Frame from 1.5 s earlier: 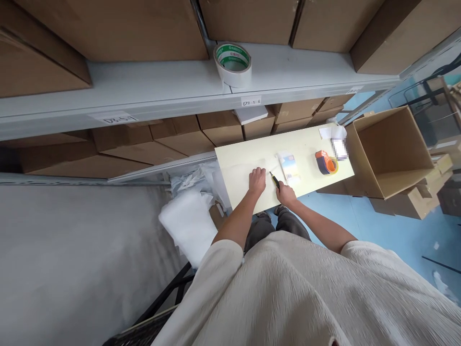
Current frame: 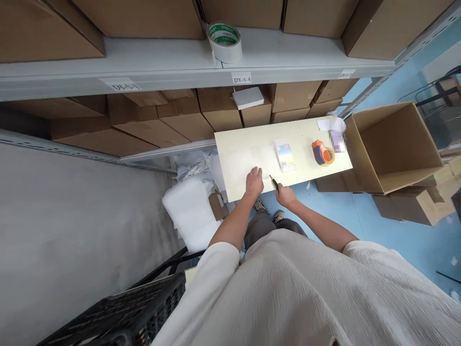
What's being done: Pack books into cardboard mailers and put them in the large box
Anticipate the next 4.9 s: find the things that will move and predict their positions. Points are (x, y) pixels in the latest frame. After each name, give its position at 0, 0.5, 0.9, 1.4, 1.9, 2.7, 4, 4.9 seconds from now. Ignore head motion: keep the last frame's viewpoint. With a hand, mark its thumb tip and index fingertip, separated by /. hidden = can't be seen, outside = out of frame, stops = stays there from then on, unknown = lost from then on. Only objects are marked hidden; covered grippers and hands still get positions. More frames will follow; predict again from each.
black and yellow utility knife: (275, 185) (279, 186) (283, 162) (291, 144) (311, 72) (306, 59) (318, 55) (318, 55)
left hand: (259, 181)/(262, 169) (257, 183)/(260, 170) (257, 182)/(261, 171) (257, 178)/(260, 174) (261, 176)/(260, 172) (263, 175)/(260, 169) (254, 151)/(254, 149) (248, 151)/(251, 150)
right hand: (277, 191)/(278, 190) (281, 191)/(282, 190) (284, 163)/(284, 169) (293, 141)/(288, 144) (321, 74)/(316, 66) (317, 63)/(308, 59) (268, 148)/(266, 145) (270, 145)/(268, 147)

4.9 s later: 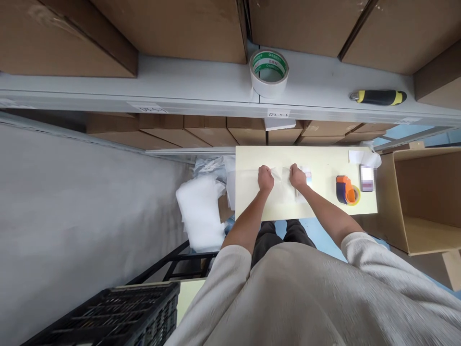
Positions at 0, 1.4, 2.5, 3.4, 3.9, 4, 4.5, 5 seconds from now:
large translucent wrapping sheet: (247, 185) (247, 188) (248, 186) (224, 192) (203, 213) (202, 212) (211, 211) (214, 211)
left hand: (268, 171)/(271, 171) (266, 186)/(268, 187) (264, 196)/(267, 191) (217, 210)/(218, 201) (190, 225)/(184, 215) (191, 224)/(182, 216) (197, 216)/(188, 210) (202, 220)/(197, 211)
right hand: (292, 170)/(289, 171) (293, 183)/(292, 181) (272, 195)/(271, 188) (239, 197)/(235, 198) (197, 211)/(196, 210) (195, 215)/(190, 211) (203, 210)/(199, 205) (207, 212)/(205, 208)

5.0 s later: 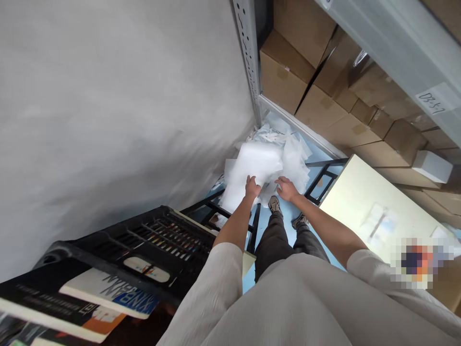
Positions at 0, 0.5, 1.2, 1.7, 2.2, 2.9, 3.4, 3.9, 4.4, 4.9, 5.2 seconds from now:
large translucent wrapping sheet: (268, 186) (288, 179) (310, 168) stops
small translucent wrapping piece: (372, 219) (372, 219) (372, 219) (372, 219) (372, 219) (363, 219) (361, 212) (348, 186) (344, 168) (343, 176) (344, 175)
small pastel-covered book: (385, 228) (385, 228) (384, 227) (383, 225) (386, 224) (367, 215) (365, 210) (354, 183) (349, 166) (349, 175) (350, 175)
left hand: (258, 188)/(255, 177) (281, 183)/(283, 170) (369, 228)/(375, 221) (373, 237)/(373, 225) (382, 227)/(376, 223) (362, 220)/(361, 207) (356, 219)/(357, 208) (342, 198)/(347, 189) (341, 195)/(344, 182) (340, 198)/(343, 188) (342, 198)/(344, 187)
right hand: (277, 188)/(273, 182) (300, 189)/(295, 180) (379, 231)/(375, 222) (383, 237)/(381, 228) (396, 231)/(386, 227) (374, 227)/(369, 219) (372, 224)/(374, 218) (359, 194)/(366, 192) (354, 182)/(359, 180) (353, 190)/(355, 187) (358, 195)/(358, 193)

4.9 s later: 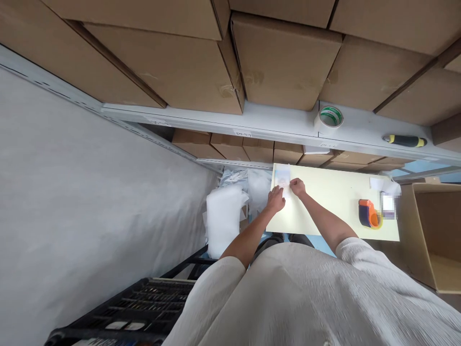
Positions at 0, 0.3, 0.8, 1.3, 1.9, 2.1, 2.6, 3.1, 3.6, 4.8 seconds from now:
cardboard mailer box with white labels: hidden hidden hidden hidden outside outside outside outside outside (315, 303)
left hand: (283, 199)/(283, 189) (283, 198)/(283, 188) (291, 197)/(292, 186) (289, 217)/(284, 205) (272, 321)/(258, 311) outside outside outside outside (318, 326)/(324, 300)
right hand: (291, 186)/(291, 183) (294, 189)/(293, 187) (311, 195)/(309, 194) (305, 204)/(303, 203) (275, 295)/(272, 293) outside outside outside outside (338, 306)/(320, 300)

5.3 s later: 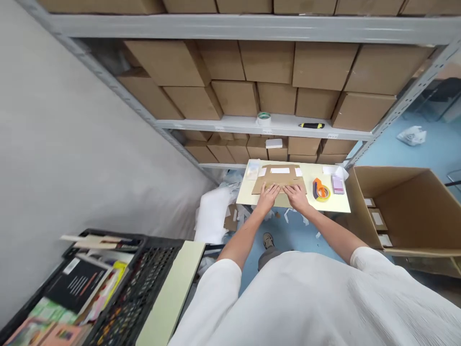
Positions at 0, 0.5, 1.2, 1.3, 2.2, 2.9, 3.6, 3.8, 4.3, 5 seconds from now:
left hand: (273, 195)/(283, 188) (269, 192)/(277, 188) (266, 187)/(271, 183) (269, 188)/(273, 183) (277, 194)/(276, 189) (266, 189)/(267, 184) (262, 180)/(265, 177) (263, 181)/(266, 177) (262, 185)/(264, 182) (260, 183)/(259, 180)
right hand: (289, 194)/(281, 188) (277, 195)/(278, 192) (290, 179)/(290, 175) (291, 177)/(290, 173) (291, 175)/(292, 170) (291, 175)/(293, 171) (295, 187)/(299, 185) (295, 184)/(299, 182) stops

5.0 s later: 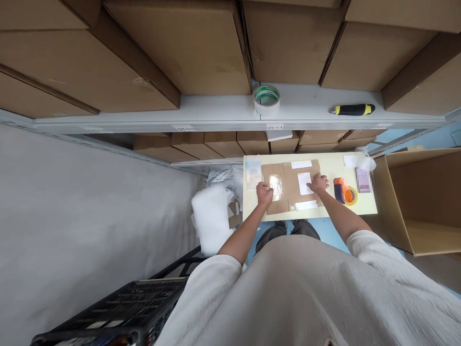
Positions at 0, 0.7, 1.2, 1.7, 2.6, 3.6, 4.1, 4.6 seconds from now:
cardboard mailer box with white labels: (292, 186) (291, 183) (303, 177) (309, 187) (304, 190) (304, 193) (303, 190) (300, 189)
left hand: (270, 190)/(267, 185) (264, 184)/(264, 182) (273, 176)/(266, 169) (281, 179)/(279, 169) (278, 185)/(275, 172) (285, 198)/(281, 176) (286, 193)/(285, 177) (284, 190)/(284, 175)
right hand: (308, 184)/(314, 179) (312, 174)/(325, 165) (336, 167)/(334, 166) (351, 175)/(332, 179) (327, 190)/(327, 167) (327, 190)/(327, 180) (326, 188)/(324, 179) (320, 185)/(320, 169)

